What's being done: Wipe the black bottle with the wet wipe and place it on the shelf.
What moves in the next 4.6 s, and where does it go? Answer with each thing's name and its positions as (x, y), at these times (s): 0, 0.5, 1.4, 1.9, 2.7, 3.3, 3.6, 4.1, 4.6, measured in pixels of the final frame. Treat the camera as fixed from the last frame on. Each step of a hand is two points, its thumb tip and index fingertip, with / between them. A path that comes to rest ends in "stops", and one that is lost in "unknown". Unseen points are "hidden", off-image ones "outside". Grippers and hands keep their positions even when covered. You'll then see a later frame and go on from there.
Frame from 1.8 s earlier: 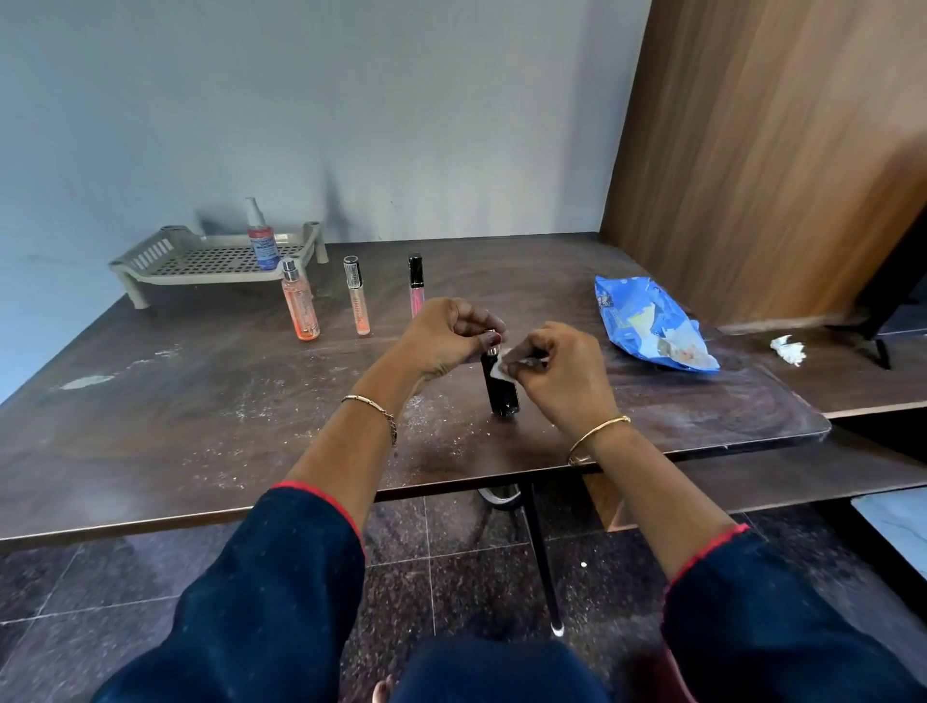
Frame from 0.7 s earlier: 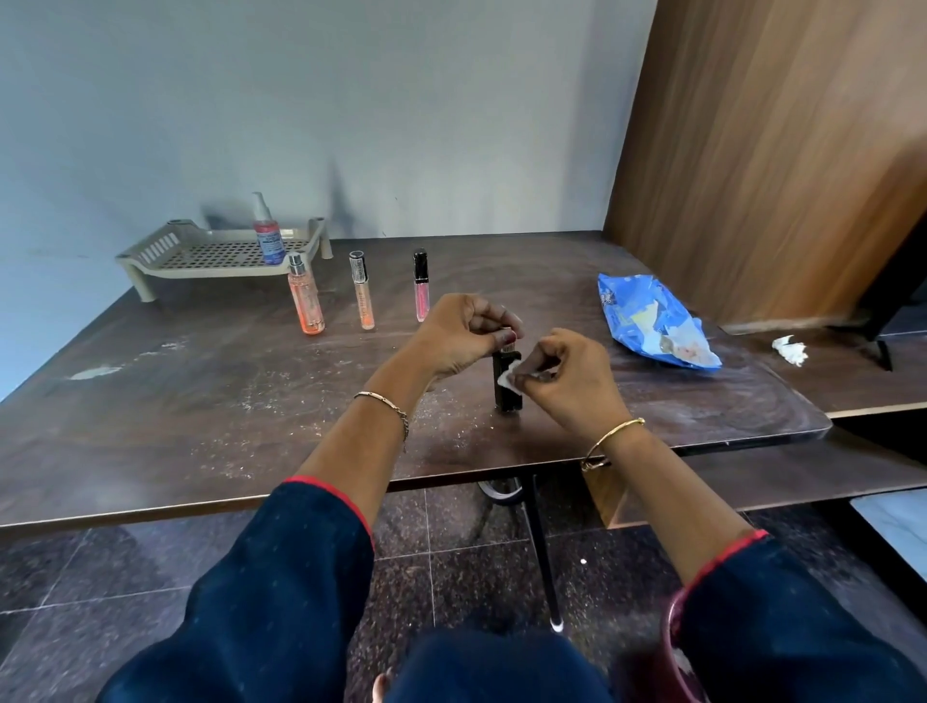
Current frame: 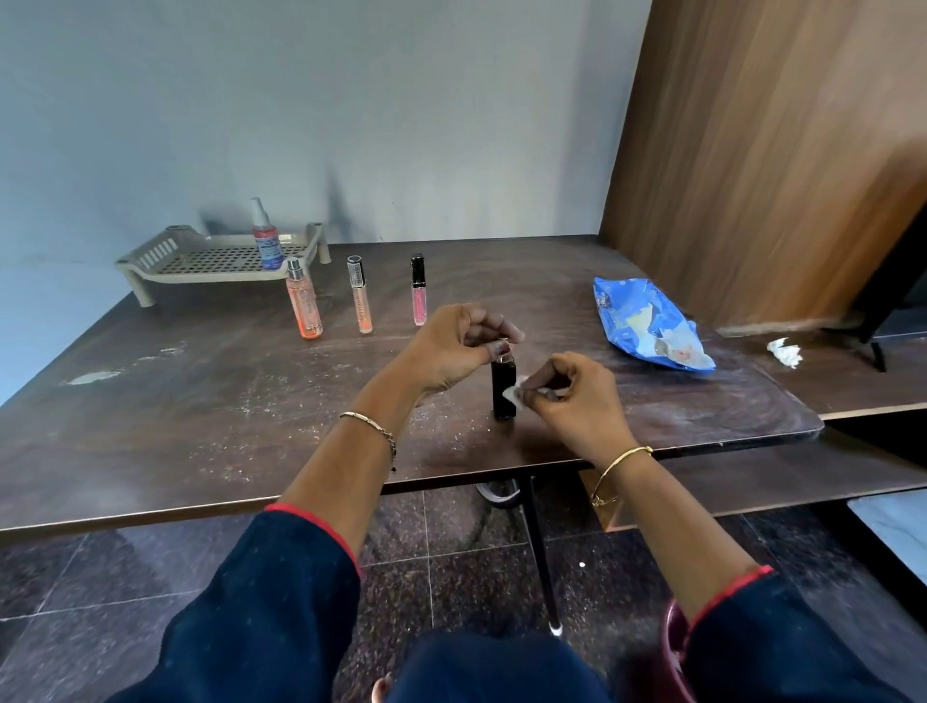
black perfume bottle with gold top: (503, 387) (496, 390) (493, 392) (488, 387) (480, 388) (485, 389) (484, 387) (492, 387) (498, 394)
white wet wipe: (514, 393) (508, 383) (503, 379) (497, 402) (528, 384) (507, 420) (517, 384) (508, 419) (515, 411)
left hand: (504, 351)/(513, 339) (502, 355)/(502, 340) (498, 354)/(502, 342) (492, 352)/(497, 341) (461, 353)/(466, 345) (464, 354)/(470, 344) (462, 358)/(465, 346) (476, 358)/(481, 345) (485, 367)/(498, 353)
right hand: (516, 393)/(528, 392) (510, 385)/(512, 381) (517, 383)/(506, 374) (510, 403)/(501, 394) (548, 387)/(536, 380) (518, 426)/(511, 427) (527, 387)/(522, 379) (518, 420)/(512, 413) (519, 408)/(518, 403)

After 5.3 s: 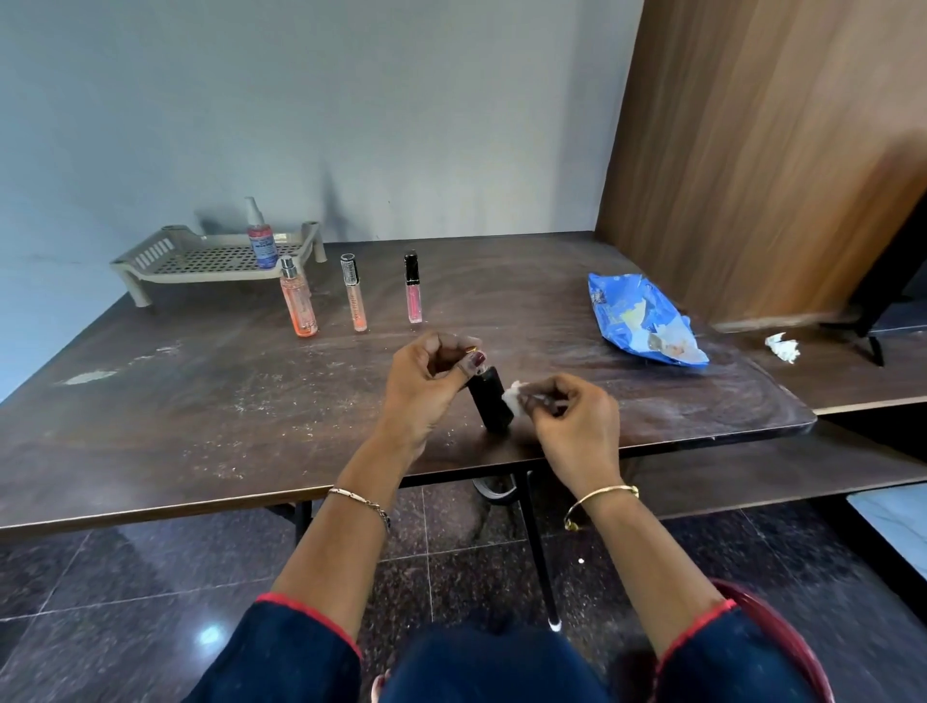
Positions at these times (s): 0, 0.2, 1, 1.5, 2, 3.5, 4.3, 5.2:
black perfume bottle with gold top: (490, 399) (489, 402) (497, 374) (466, 364) (463, 379) (420, 352) (221, 240) (238, 250)
white wet wipe: (514, 396) (491, 377) (516, 364) (482, 350) (492, 363) (497, 364) hidden hidden
left hand: (479, 362)/(479, 348) (480, 360)/(479, 348) (514, 393)/(514, 354) (486, 365)/(482, 348) (469, 388)/(466, 355) (431, 351)/(417, 339) (231, 237)/(216, 228) (229, 252)/(227, 242)
right hand: (524, 400)/(519, 392) (505, 379)/(490, 367) (519, 359)/(522, 353) (504, 365)/(487, 350) (500, 345)/(483, 353) (498, 350)/(502, 353) (215, 171)/(205, 175) (271, 214)/(268, 218)

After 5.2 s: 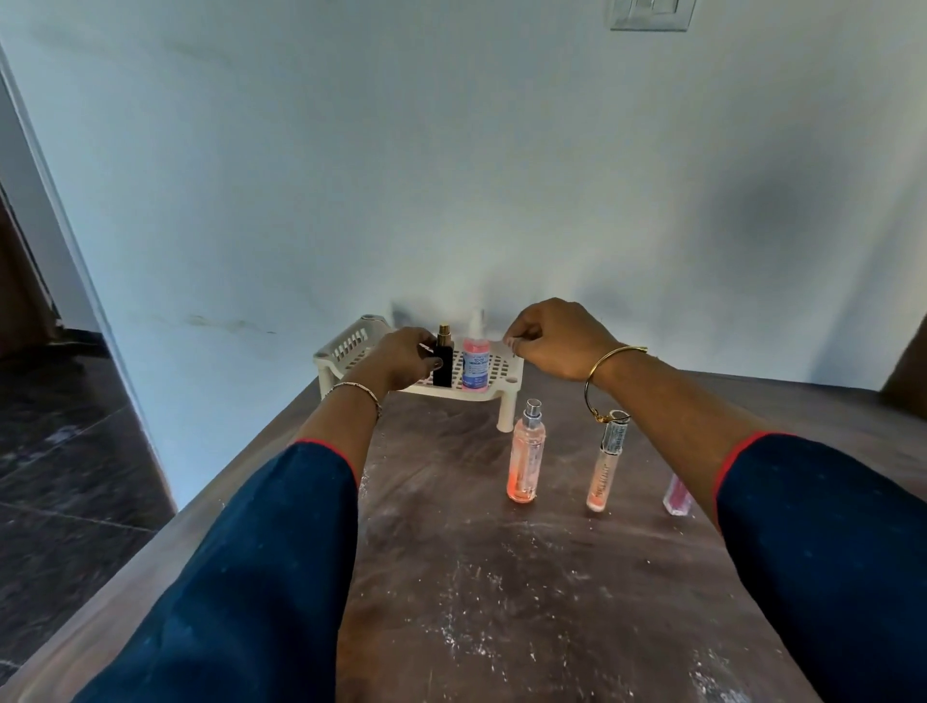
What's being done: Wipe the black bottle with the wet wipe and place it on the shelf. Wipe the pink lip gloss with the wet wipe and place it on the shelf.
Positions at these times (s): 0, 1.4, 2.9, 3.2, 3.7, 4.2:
black perfume bottle with gold top: (443, 361) (461, 372) stops
white wet wipe: hidden (866, 683) (868, 686) (871, 682) outside outside
pink lip gloss with black cap: (679, 490) (679, 490) (781, 480) (887, 598) outside outside
left hand: (438, 366)/(434, 351) (718, 455)/(721, 406) (806, 440)/(794, 413) outside/(879, 483) outside outside
right hand: (514, 338)/(504, 341) (836, 486)/(817, 484) outside/(864, 661) outside/(904, 696) outside outside

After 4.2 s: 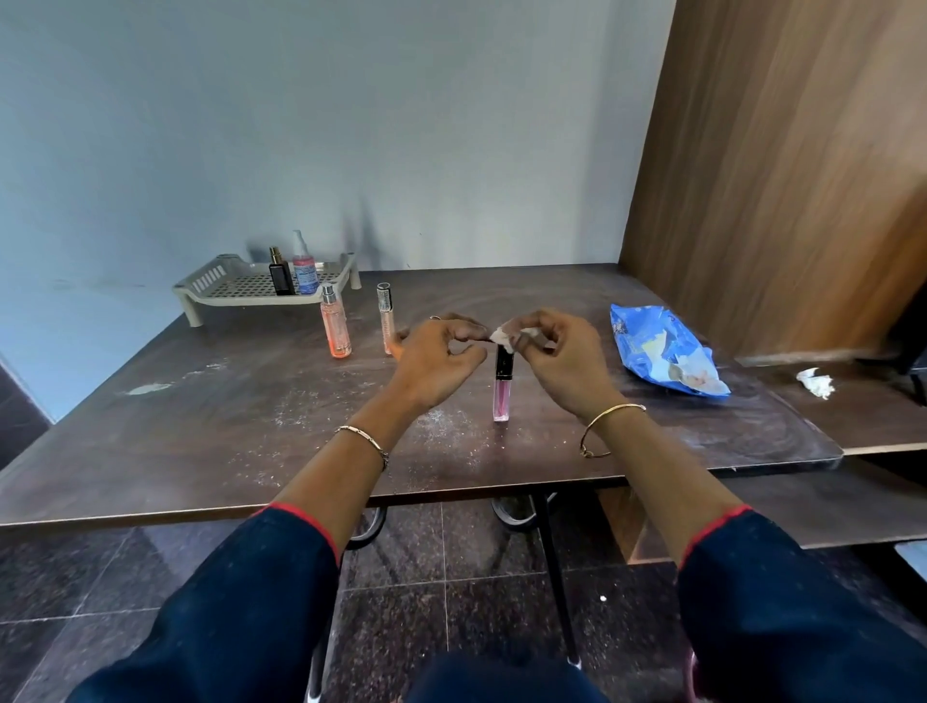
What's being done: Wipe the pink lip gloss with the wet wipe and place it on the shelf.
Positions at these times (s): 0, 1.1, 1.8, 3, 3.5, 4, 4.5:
white wet wipe: (503, 338) (512, 345) (509, 345) (512, 371) (507, 369) (506, 345) (503, 385)
left hand: (483, 341)/(497, 336) (497, 325)/(515, 336) (510, 340)/(497, 343) (508, 336)/(498, 337) (514, 337)/(508, 336) (500, 337)/(498, 338) (500, 339)/(494, 339)
right hand: (517, 337)/(507, 331) (514, 355)/(514, 354) (513, 358)/(510, 350) (521, 376)/(515, 370) (512, 372)/(512, 364) (509, 343)/(512, 342) (500, 389)/(511, 389)

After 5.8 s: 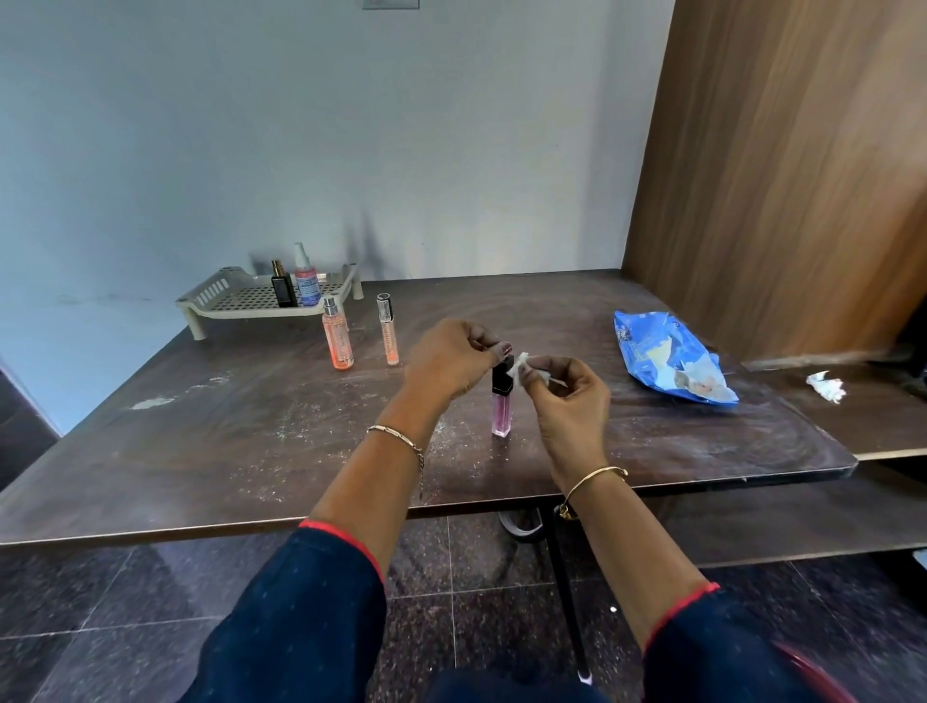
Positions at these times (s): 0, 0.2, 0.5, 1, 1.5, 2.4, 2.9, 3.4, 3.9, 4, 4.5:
white wet wipe: (519, 367) (505, 357) (504, 400) (507, 392) (505, 397) (512, 389) (518, 382) (524, 380) (507, 418) (509, 441) (504, 408)
left hand: (506, 341)/(502, 349) (507, 349)/(495, 350) (500, 354)/(495, 355) (511, 355)/(509, 354) (513, 348)/(504, 360) (510, 358)/(503, 362) (513, 357)/(507, 361) (522, 364)/(512, 366) (533, 356)/(520, 361) (532, 357)/(518, 362) (528, 352)/(513, 358)
right hand: (522, 366)/(531, 362) (513, 355)/(516, 354) (502, 397)/(507, 394) (509, 392)/(515, 387) (511, 396)/(513, 396) (515, 385)/(517, 378) (524, 381)/(524, 375) (532, 385)/(535, 379) (505, 408)/(520, 416) (503, 426)/(519, 433) (514, 405)/(518, 408)

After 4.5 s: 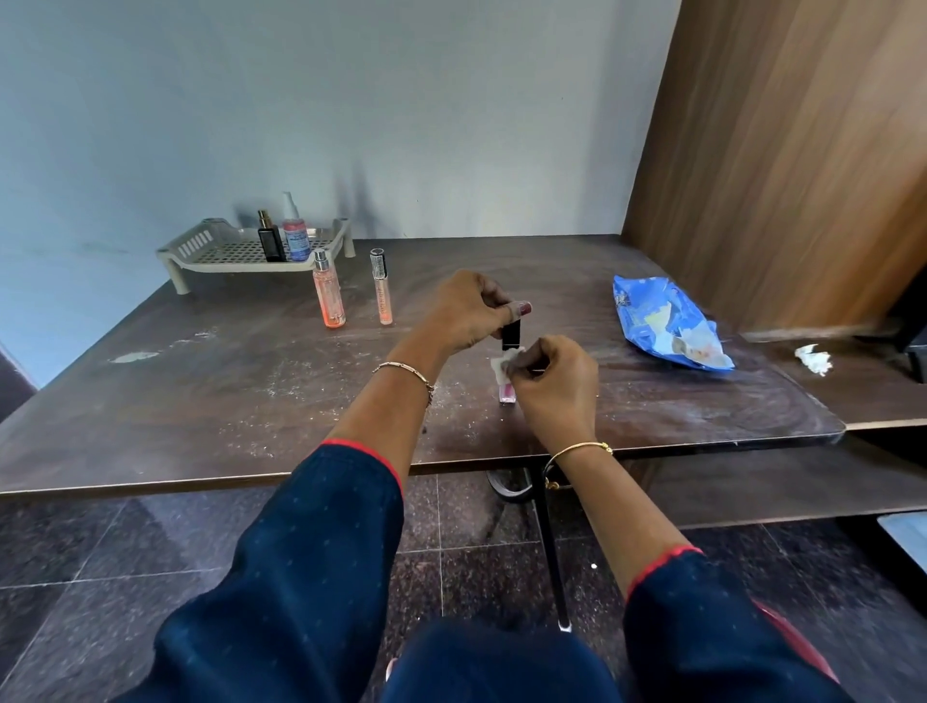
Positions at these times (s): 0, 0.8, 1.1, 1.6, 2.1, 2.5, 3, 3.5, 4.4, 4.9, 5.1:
white wet wipe: (501, 368) (508, 361) (509, 386) (513, 349) (513, 381) (513, 367) (514, 365) (519, 364) (502, 345) (506, 356) (505, 358)
pink lip gloss with black cap: (508, 355) (513, 359) (515, 354) (516, 362) (514, 354) (516, 352) (517, 348) (516, 346) (496, 334) (484, 310) (487, 309)
left hand: (528, 311)/(512, 317) (536, 302)/(515, 307) (531, 304)/(512, 302) (529, 319)/(512, 319) (529, 310)/(516, 306) (541, 306)/(514, 306) (542, 301)/(507, 304) (538, 301)/(506, 310) (514, 278)/(507, 272) (475, 252)/(472, 259) (478, 250)/(475, 255)
right hand: (511, 365)/(515, 368) (510, 354)/(522, 358) (509, 372)/(519, 380) (517, 350)/(526, 349) (515, 368)/(521, 370) (516, 359)/(527, 365) (512, 353)/(526, 356) (512, 357)/(531, 359) (494, 343)/(507, 340) stops

